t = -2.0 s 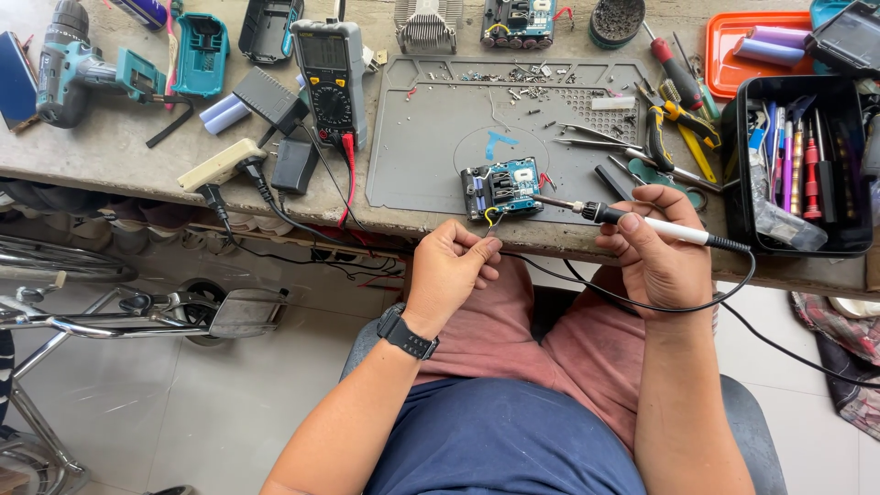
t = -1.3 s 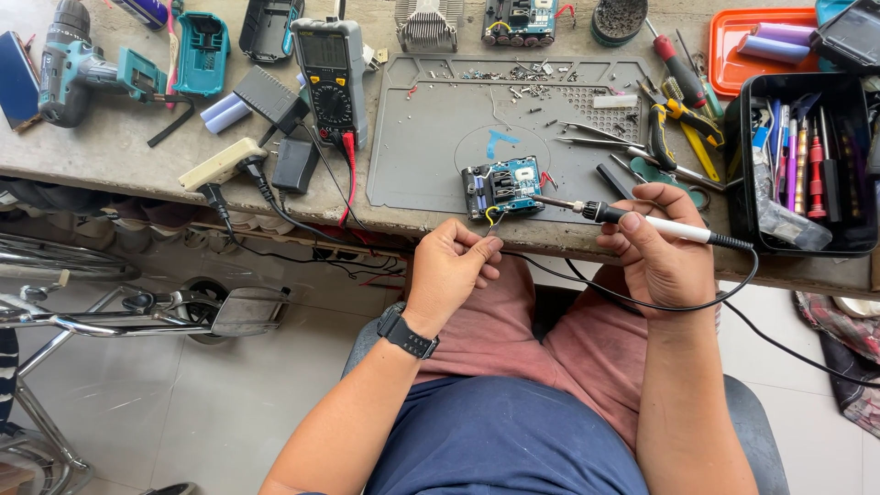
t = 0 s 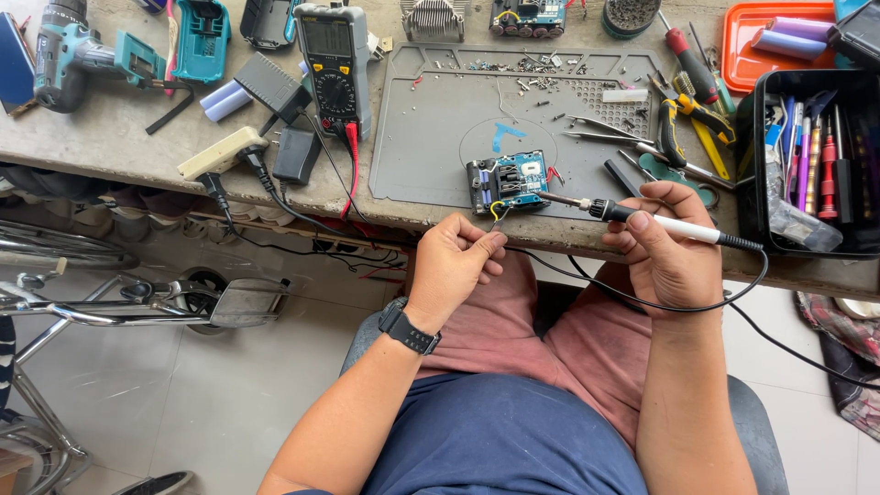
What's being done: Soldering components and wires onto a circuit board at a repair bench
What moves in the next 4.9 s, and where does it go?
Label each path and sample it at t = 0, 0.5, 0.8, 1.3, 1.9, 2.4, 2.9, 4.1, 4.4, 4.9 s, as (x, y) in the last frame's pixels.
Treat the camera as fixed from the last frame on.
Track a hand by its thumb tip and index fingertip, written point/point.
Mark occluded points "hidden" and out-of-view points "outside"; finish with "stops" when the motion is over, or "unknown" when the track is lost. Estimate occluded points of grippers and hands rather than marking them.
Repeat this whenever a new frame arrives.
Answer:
white and black soldering iron: (643, 217) (643, 218) (644, 218) (644, 218) (653, 221) (646, 248) (627, 268) (629, 262) stops
silver metal tweezers: (492, 227) (492, 226) (492, 227) (490, 240) (453, 179) (426, 184) (493, 237) (502, 234) stops
left hand: (502, 236)/(483, 246) (501, 236)/(482, 246) (501, 235)/(482, 246) (495, 249)/(480, 256) (480, 221)/(467, 166) (442, 201)/(433, 183) (482, 236)/(491, 253) (495, 232)/(506, 248) stops
right hand: (633, 215)/(646, 192) (633, 216)/(646, 192) (633, 215)/(646, 192) (633, 215)/(646, 192) (640, 215)/(653, 195) (641, 242)/(644, 233) (624, 259)/(631, 255) (623, 253)/(629, 249) stops

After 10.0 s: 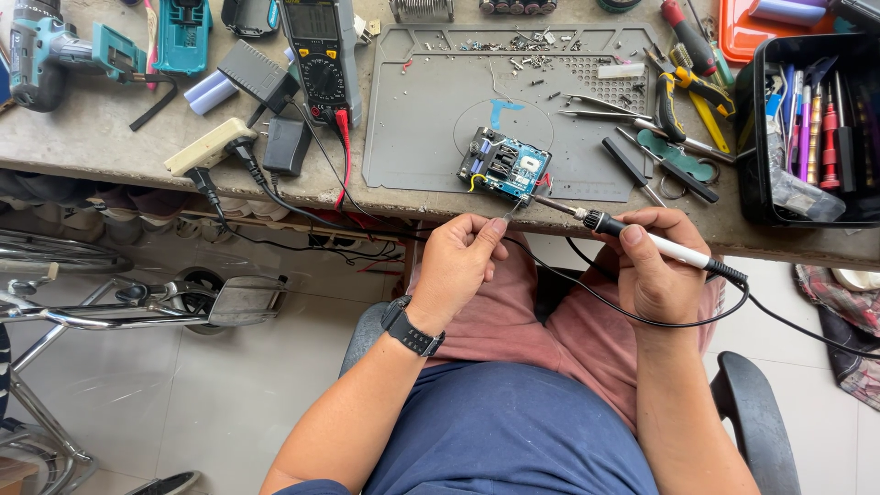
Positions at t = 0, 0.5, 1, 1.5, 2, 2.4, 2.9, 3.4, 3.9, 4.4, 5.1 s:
white and black soldering iron: (634, 234) (634, 234) (634, 234) (626, 223) (621, 218) (620, 217) (606, 215) stops
silver metal tweezers: (507, 217) (507, 217) (507, 219) (471, 212) (474, 204) stops
left hand: (499, 218)/(501, 235) (499, 219)/(501, 234) (498, 220)/(500, 236) (464, 218)/(470, 230) (467, 211)/(473, 223) (470, 207)/(476, 218) stops
right hand: (629, 226)/(635, 221) (628, 227)/(635, 221) (629, 227)/(635, 222) (621, 216)/(630, 212) (617, 208)/(624, 206) (617, 210)/(624, 208) (591, 203)/(603, 200) stops

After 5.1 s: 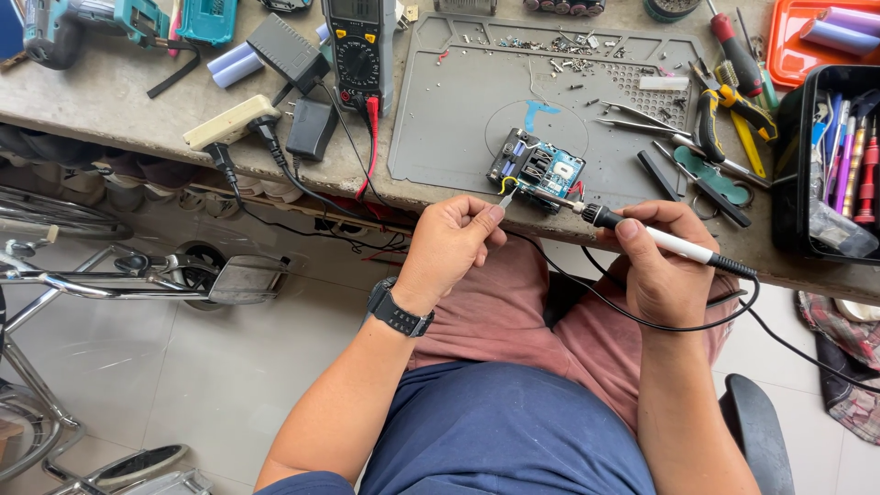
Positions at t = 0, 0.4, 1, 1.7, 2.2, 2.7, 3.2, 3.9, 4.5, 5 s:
white and black soldering iron: (635, 230) (634, 230) (654, 229) (659, 230) (659, 231) (659, 229) (658, 230) (658, 230) (659, 230) (689, 216)
left hand: (496, 205)/(500, 214) (498, 206)/(500, 214) (499, 204)/(501, 213) (499, 209)/(501, 222) (500, 209)/(501, 222) (500, 208)/(501, 223) (501, 208)/(501, 222) (500, 208)/(500, 223) (498, 212)/(496, 227) (491, 219)/(489, 232)
right hand: (622, 220)/(633, 216) (619, 221)/(632, 215) (649, 221)/(650, 215) (656, 225)/(656, 216) (656, 225)/(656, 216) (654, 226)/(654, 217) (654, 225)/(654, 217) (654, 226)/(654, 217) (655, 226)/(655, 217) (717, 219)/(683, 189)

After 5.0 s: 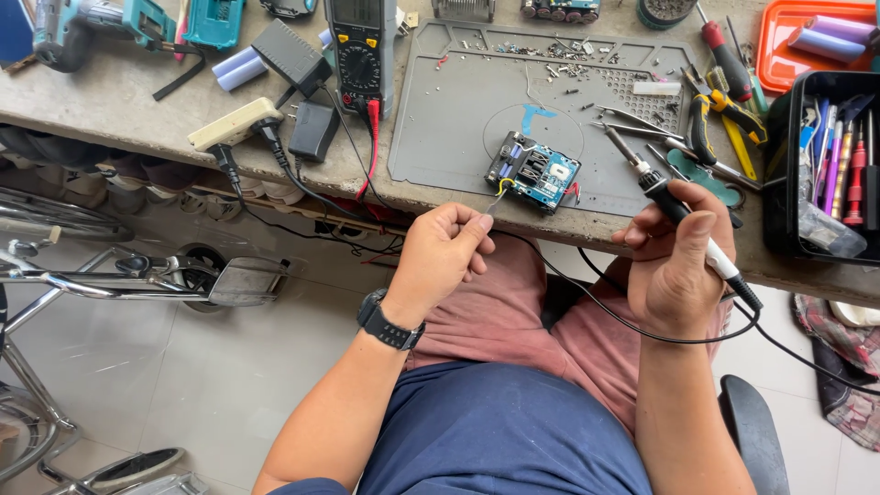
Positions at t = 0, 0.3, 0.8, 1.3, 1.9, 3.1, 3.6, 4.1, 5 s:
white and black soldering iron: (681, 216) (671, 223) (673, 222) (670, 223) (673, 225) (631, 199) (673, 233) (687, 196) (671, 190)
battery pack with blue circuit board: (532, 172) (532, 172) (532, 172) (532, 172) (532, 172) (546, 176) stops
silver metal tweezers: (490, 210) (500, 208) (505, 201) (505, 200) (499, 208) (519, 135) (531, 123) (495, 233) (507, 221)
left hand: (488, 219)/(486, 233) (496, 216)/(492, 231) (503, 209)/(501, 225) (503, 209)/(503, 224) (496, 218)/(494, 231) (512, 140)/(517, 152) (522, 130)/(519, 143) (489, 236)/(491, 243) (498, 221)/(504, 232)
right hand: (707, 218)/(675, 190) (690, 220)/(663, 198) (696, 216)/(663, 196) (692, 217)/(661, 197) (700, 228)/(667, 195) (603, 191)/(613, 177) (664, 241)/(674, 211) (716, 186)/(703, 172) (694, 168)/(696, 149)

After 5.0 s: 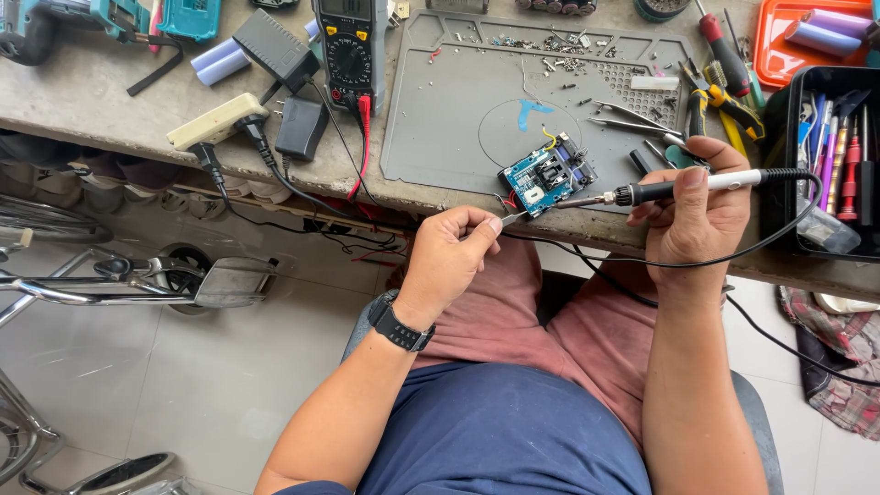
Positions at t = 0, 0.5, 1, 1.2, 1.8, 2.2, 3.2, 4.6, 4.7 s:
white and black soldering iron: (671, 188) (657, 186) (651, 157) (646, 156) (642, 148) stops
left hand: (496, 222)/(501, 233) (499, 219)/(502, 233) (498, 219)/(501, 234) (499, 219)/(502, 234) (499, 220)/(501, 236) (499, 219)/(501, 236) (498, 220)/(502, 233) (507, 236)/(502, 227) (506, 237)/(504, 231)
right hand: (695, 167)/(696, 147) (676, 162)/(680, 146) (656, 124)/(664, 110) (653, 122)/(660, 109) (642, 118)/(650, 102) stops

